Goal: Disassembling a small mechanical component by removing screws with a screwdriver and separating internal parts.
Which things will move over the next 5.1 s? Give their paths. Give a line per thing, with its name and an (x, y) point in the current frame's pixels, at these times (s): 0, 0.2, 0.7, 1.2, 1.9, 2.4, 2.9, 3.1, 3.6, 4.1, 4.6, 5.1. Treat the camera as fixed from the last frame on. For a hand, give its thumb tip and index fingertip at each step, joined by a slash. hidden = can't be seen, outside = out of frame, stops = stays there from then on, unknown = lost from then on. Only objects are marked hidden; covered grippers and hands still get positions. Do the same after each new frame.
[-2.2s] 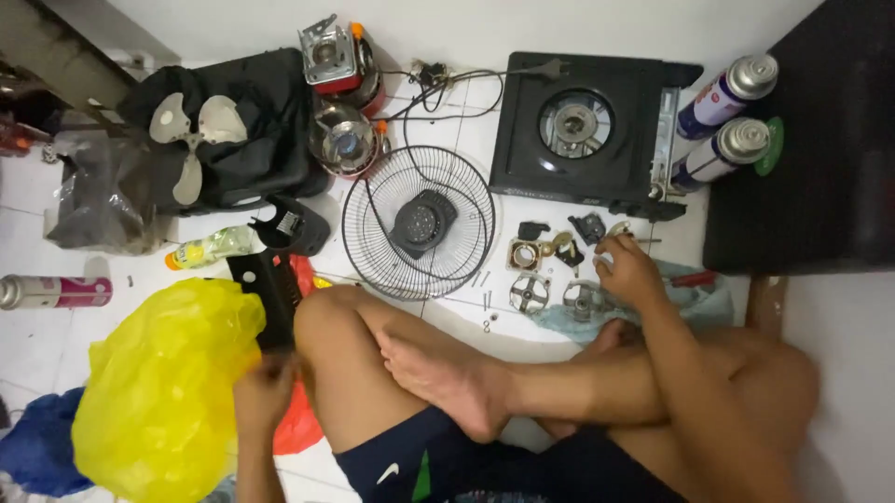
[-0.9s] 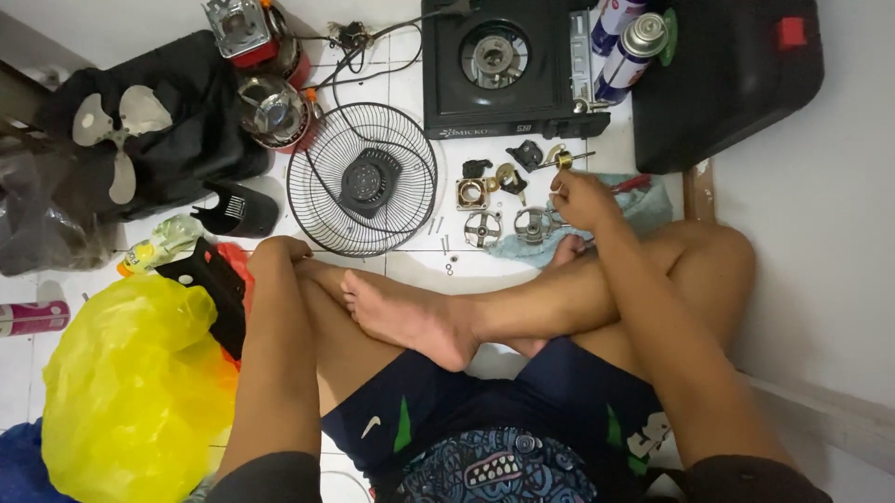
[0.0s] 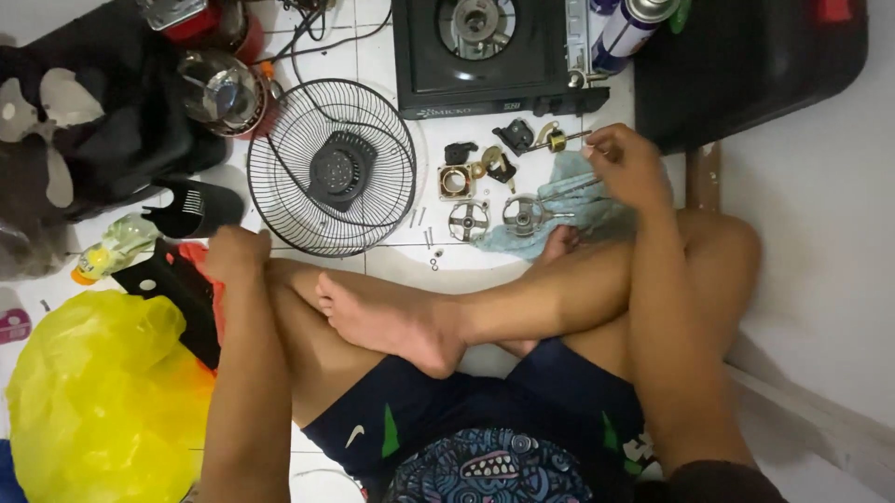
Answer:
red-handled screwdriver: (605, 165) (605, 165) (605, 165) (592, 159) (576, 148) (581, 125) (592, 181) (610, 182) (589, 174) (587, 169) (552, 143) (552, 143)
left hand: (256, 236)/(240, 241) (219, 252)/(213, 241) (419, 162)/(416, 143) (405, 134)/(411, 130) (468, 164)/(467, 162) (480, 170)/(474, 176) (430, 153)/(434, 143) (450, 165)/(447, 147) (459, 190)/(451, 154) (465, 176)/(458, 150) (439, 203)/(438, 205) (441, 174)/(447, 162)
right hand: (593, 156)/(591, 143) (614, 160)/(616, 148) (609, 158)/(606, 138) (613, 147)/(609, 152) (586, 177)/(595, 163) (585, 167)/(590, 158) (603, 203)/(613, 189) (628, 201)/(634, 188) (608, 192)/(619, 187) (603, 187)/(615, 177) (515, 195)/(521, 183) (547, 189)/(551, 181)

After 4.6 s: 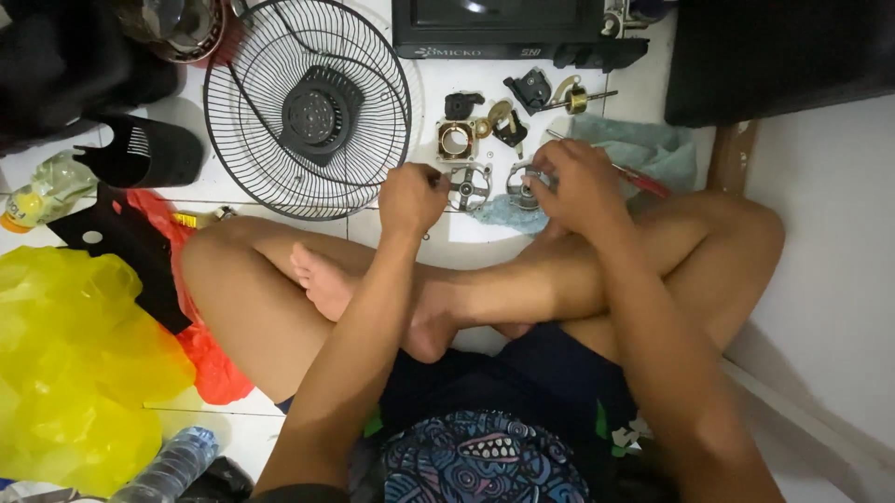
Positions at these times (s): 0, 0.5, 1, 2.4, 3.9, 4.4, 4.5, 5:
brass rotor with steel shaft: (576, 101) (576, 101) (581, 99) (583, 120) (502, 105) (472, 126) (464, 135) (470, 142)
silver motor end bracket: (526, 186) (526, 186) (526, 186) (526, 186) (526, 186) (526, 186) (524, 181) (530, 150)
left hand: (441, 180)/(439, 180) (448, 154)/(455, 140) (448, 144)/(452, 126) (467, 204)/(450, 198) (504, 127)/(503, 78) (477, 138)/(471, 105) (474, 148)/(465, 113) (478, 159)/(469, 129)
right hand: (531, 181)/(538, 166) (564, 171)/(569, 161) (606, 113)/(600, 82) (582, 130)/(584, 108) (510, 118)/(506, 97) (536, 217)/(539, 208) (538, 192)/(541, 186) (518, 194)/(524, 181)

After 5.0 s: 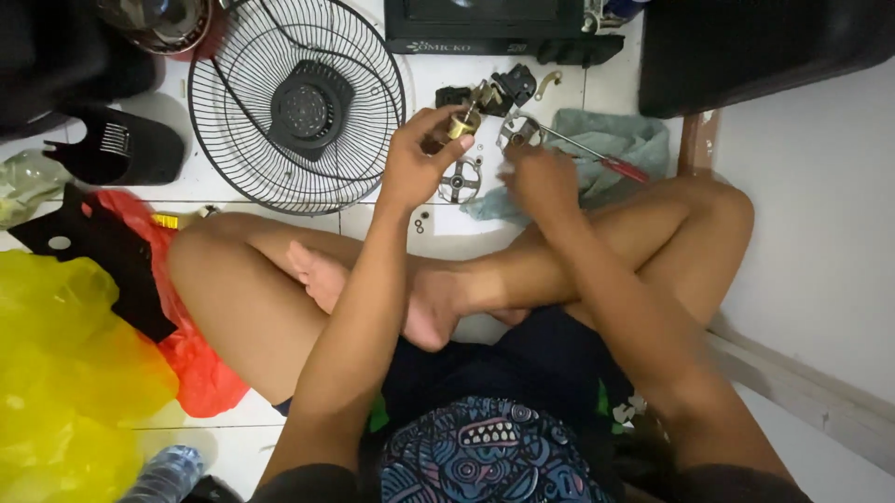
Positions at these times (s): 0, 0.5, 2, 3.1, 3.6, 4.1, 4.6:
brass rotor with steel shaft: (463, 126) (478, 143) (524, 175) (503, 159) (515, 163) (522, 182) (527, 177)
blue-green cloth: (601, 156) (609, 144) (601, 139) (613, 134) stops
silver motor end bracket: (520, 134) (539, 109) stops
left hand: (473, 141)/(462, 112) (489, 161)/(481, 129) (538, 187)/(529, 165) (508, 167)/(507, 150) (535, 171)/(516, 146) (531, 180)/(517, 171) (532, 192)/(528, 181)
right hand: (507, 178)/(513, 166) (549, 174)/(546, 157) (546, 159)/(544, 164) (570, 132)/(564, 154) (537, 155)/(525, 162) (524, 164)/(535, 177) (539, 156)/(548, 185)

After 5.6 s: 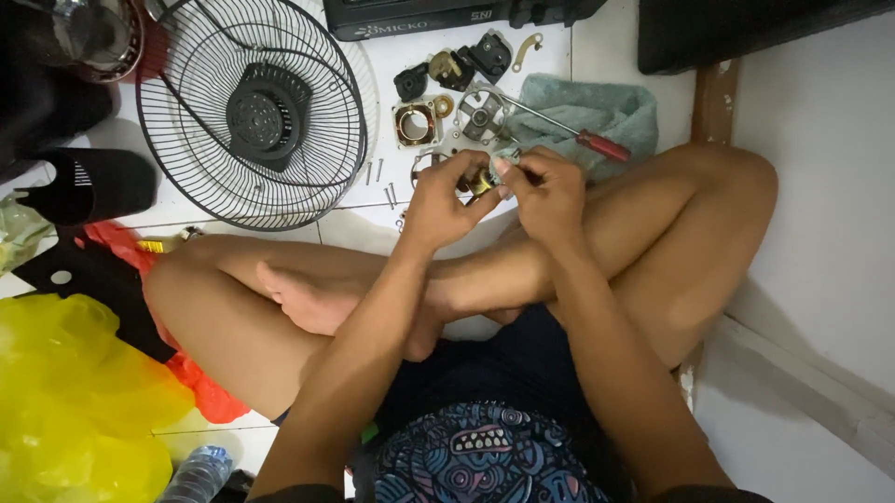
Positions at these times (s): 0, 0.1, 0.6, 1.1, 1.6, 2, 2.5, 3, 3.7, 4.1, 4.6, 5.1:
brass rotor with steel shaft: (482, 180) (481, 180) (484, 194) (464, 202) (447, 186) (458, 177) (483, 197) (453, 166) (467, 155) (473, 167) (477, 173) (485, 179)
blue-green cloth: (585, 117) (580, 117) (542, 132) (547, 146) (548, 142) (548, 139) (544, 156) (544, 156) (554, 130) (560, 132) (561, 131) (573, 134)
left hand: (505, 196)/(490, 167) (504, 187)/(490, 167) (491, 172)/(490, 195) (467, 173)/(470, 205) (442, 160)/(469, 180) (459, 157)/(468, 164) (491, 181)/(499, 190) (456, 148)/(464, 153) (474, 159)/(482, 165) (489, 178)/(478, 150) (487, 182)/(476, 164) (499, 184)/(484, 165)
right hand: (499, 166)/(509, 187) (505, 159)/(507, 185) (510, 159)/(513, 182) (489, 179)/(502, 193) (504, 156)/(509, 175) (510, 188)/(512, 172) (585, 126)/(580, 115) (502, 167)/(500, 150) (545, 132)/(531, 112) (497, 158)/(502, 132) (497, 141)/(510, 155) (493, 145)/(511, 163)

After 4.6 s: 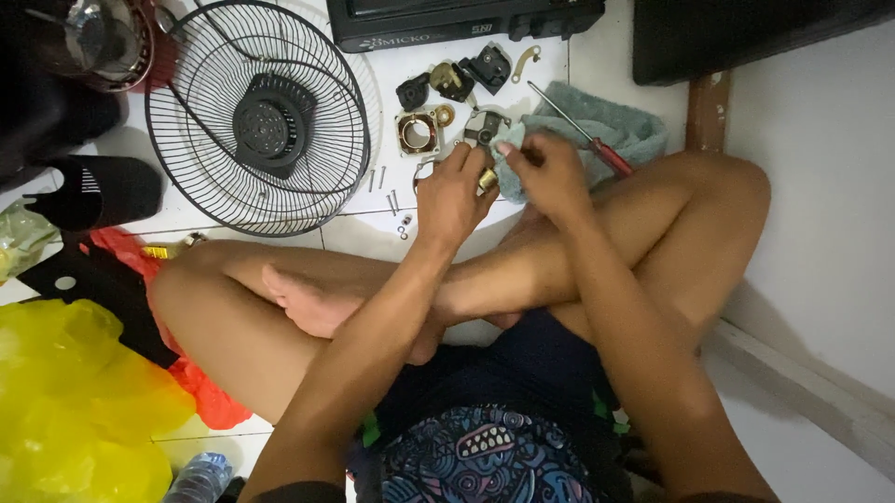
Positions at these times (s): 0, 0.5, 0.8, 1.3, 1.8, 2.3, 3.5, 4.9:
brass rotor with steel shaft: (485, 179) (492, 185) (495, 184) (484, 194) (483, 172) (491, 192) (505, 154) (489, 146)
blue-green cloth: (587, 134) (599, 137) (596, 139) (579, 128) (581, 136) (578, 132) (611, 141) (581, 142)
left hand: (494, 188)/(485, 169) (506, 190)/(491, 171) (505, 195)/(491, 179) (494, 197)/(479, 183) (501, 183)/(474, 132) (512, 199)/(505, 175) (487, 154)/(497, 136) (483, 155)/(478, 127)
right hand: (505, 147)/(517, 162) (501, 151)/(518, 169) (501, 154)/(515, 174) (558, 120)/(556, 138) (496, 155)/(504, 157) (583, 99)/(582, 113) (499, 163)/(515, 183) (500, 161)/(505, 135)

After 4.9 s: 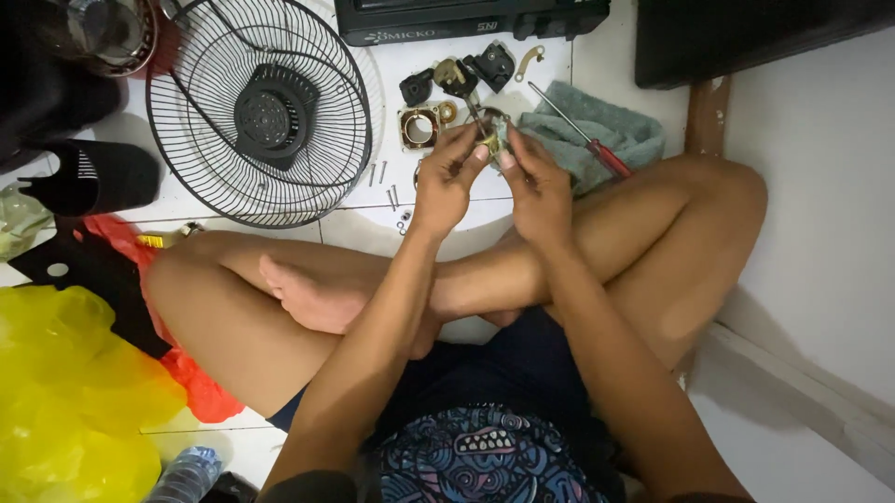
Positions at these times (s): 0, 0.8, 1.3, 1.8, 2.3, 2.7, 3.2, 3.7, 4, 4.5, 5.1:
brass rotor with steel shaft: (491, 142) (495, 148) (507, 146) (510, 149) (504, 155) (504, 154) (499, 146) (484, 138) (500, 148) (501, 155) (506, 169)
left hand: (484, 151)/(480, 123) (491, 157)/(485, 122) (494, 169)/(506, 123) (494, 177)/(510, 134) (495, 173)/(508, 140) (492, 168)/(512, 150) (491, 156)/(502, 140) (476, 149)/(494, 171) (488, 156)/(502, 178) (495, 168)/(498, 193) (489, 175)/(486, 199)
right hand: (501, 157)/(507, 131) (515, 149)/(517, 130) (505, 149)/(508, 157) (505, 147)/(508, 171) (509, 144)/(520, 187) (502, 150)/(531, 188) (505, 150)/(515, 173) (508, 154)/(540, 153) (539, 138)/(539, 140) (515, 161)/(522, 147) (520, 162)/(509, 142)

